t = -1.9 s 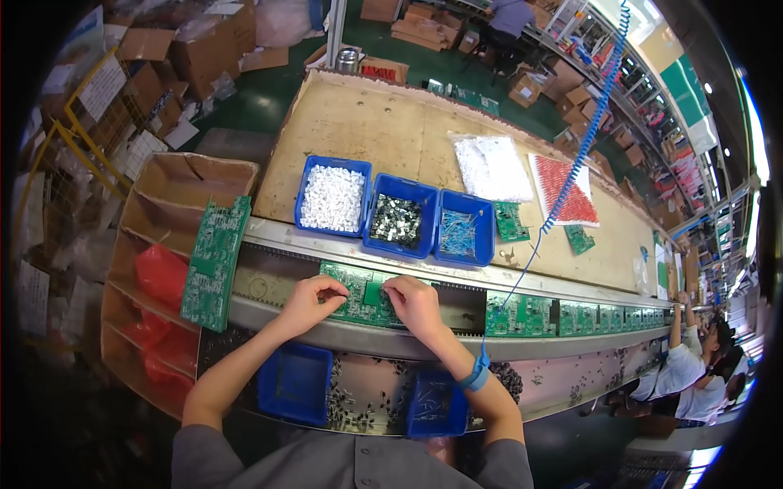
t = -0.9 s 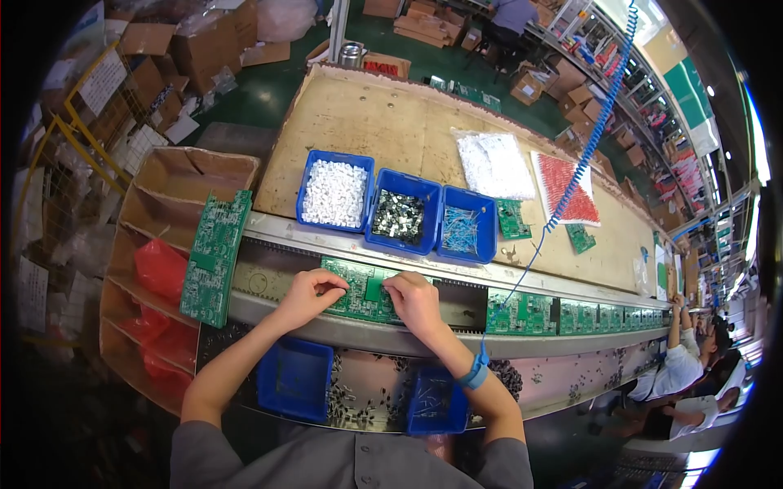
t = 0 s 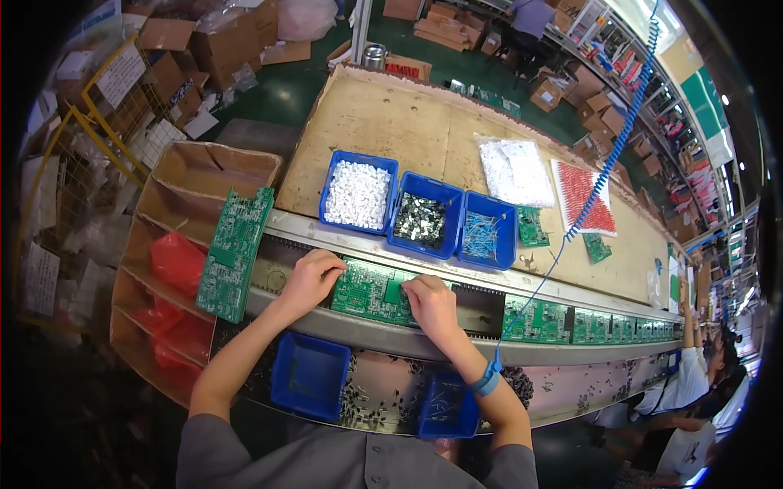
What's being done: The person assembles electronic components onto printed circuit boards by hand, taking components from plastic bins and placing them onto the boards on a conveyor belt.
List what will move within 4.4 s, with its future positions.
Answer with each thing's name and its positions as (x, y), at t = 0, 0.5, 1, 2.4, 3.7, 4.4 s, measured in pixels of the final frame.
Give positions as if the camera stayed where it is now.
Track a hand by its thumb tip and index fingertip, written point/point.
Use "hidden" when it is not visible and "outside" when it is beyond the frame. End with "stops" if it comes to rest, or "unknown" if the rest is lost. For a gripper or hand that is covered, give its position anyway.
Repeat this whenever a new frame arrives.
small blue component: hidden hidden hidden (481, 229) (417, 277) (414, 274)
left hand: (340, 272)/(341, 267) (339, 272)/(341, 269) (340, 276)/(342, 272) (348, 277)/(351, 271) (363, 285)/(364, 276) (345, 266)/(348, 259)
right hand: (407, 288)/(406, 287) (407, 289)/(406, 287) (407, 290)/(405, 286) (477, 236)/(477, 231) (420, 277)/(419, 270) (416, 276)/(415, 270)

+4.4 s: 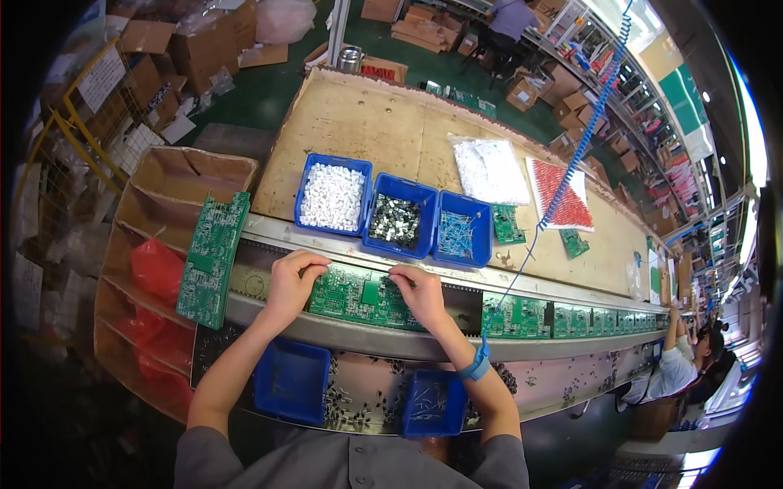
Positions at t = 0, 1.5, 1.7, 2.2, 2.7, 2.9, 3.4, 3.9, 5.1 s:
left hand: (321, 268)/(325, 261) (323, 263)/(322, 257) (324, 263)/(324, 258) (324, 262)/(323, 258) (326, 266)/(326, 263) (327, 264)/(327, 258) (346, 413)/(346, 410) (355, 397)/(353, 392) (361, 392)/(363, 388)
right hand: (392, 276)/(391, 270) (373, 364)/(370, 352) (372, 403)/(371, 398) (366, 401)/(364, 397) (361, 393)/(358, 388) (363, 391)/(358, 385) (371, 385)/(365, 375) (380, 384)/(377, 381) (397, 300)/(394, 296)

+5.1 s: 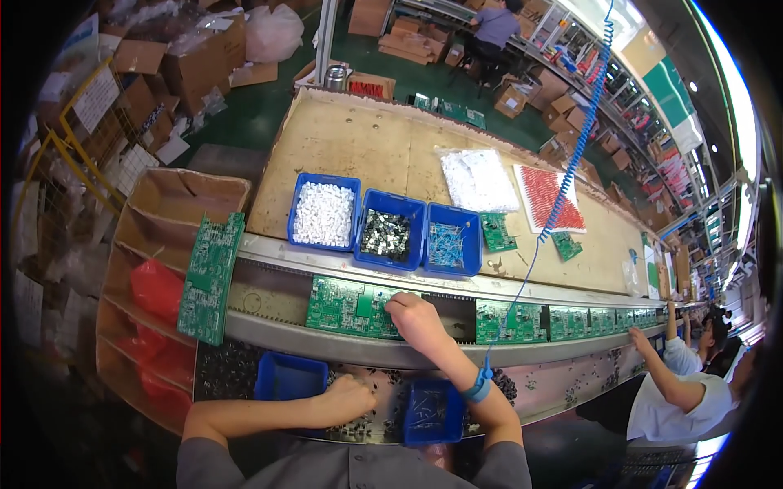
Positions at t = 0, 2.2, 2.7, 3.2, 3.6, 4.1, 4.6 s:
small black capacitor: hidden hidden hidden (397, 326) (386, 306) stops
left hand: (361, 404)/(363, 400) (327, 303)/(332, 297) (349, 409)/(346, 407) (354, 405)/(355, 400) (358, 404)/(359, 400) (361, 401)/(365, 397) (342, 350)/(346, 345)
right hand: (392, 312)/(389, 309) (374, 390)/(370, 382) (382, 396)/(375, 387) (403, 328)/(398, 322) (396, 311)/(389, 306) stops

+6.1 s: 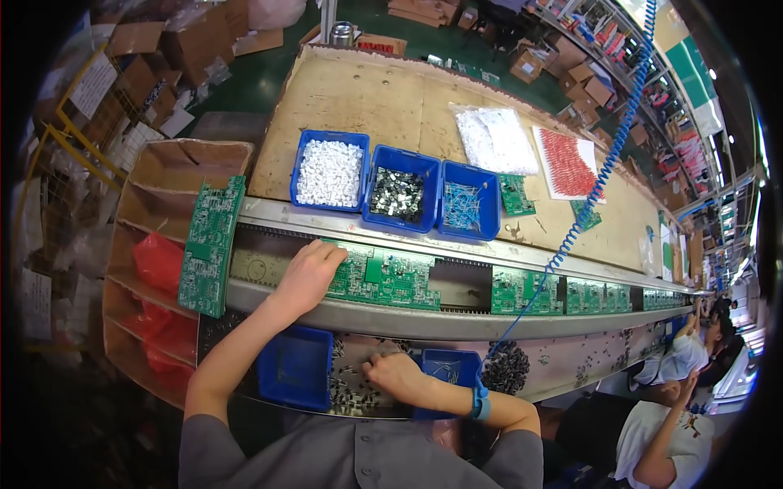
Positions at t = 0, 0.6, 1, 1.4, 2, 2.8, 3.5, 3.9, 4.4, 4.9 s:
small black capacitor: hidden hidden (417, 292) (406, 269) (401, 270) hidden hidden hidden hidden hidden
small black capacitor: hidden hidden hidden hidden hidden (379, 287) (395, 258) hidden hidden hidden
small black capacitor: hidden hidden hidden hidden hidden hidden hidden hidden (385, 343) (362, 264)
left hand: (333, 266)/(342, 255) (342, 274)/(346, 267) (377, 366)/(384, 358) (376, 367)/(380, 358) (374, 372)/(383, 364) (373, 290)/(379, 284) (384, 274)/(388, 269) (388, 274)/(391, 271) (391, 271)/(390, 270) (364, 375)/(377, 367)
right hand: (376, 375)/(373, 370) (384, 371)/(377, 366) (424, 293)/(421, 289) (414, 274)/(410, 268) (409, 274)/(405, 270) (385, 367)/(380, 360) (375, 371)/(371, 363) (377, 371)/(373, 363) (396, 350)/(392, 342) (367, 266)/(364, 259)

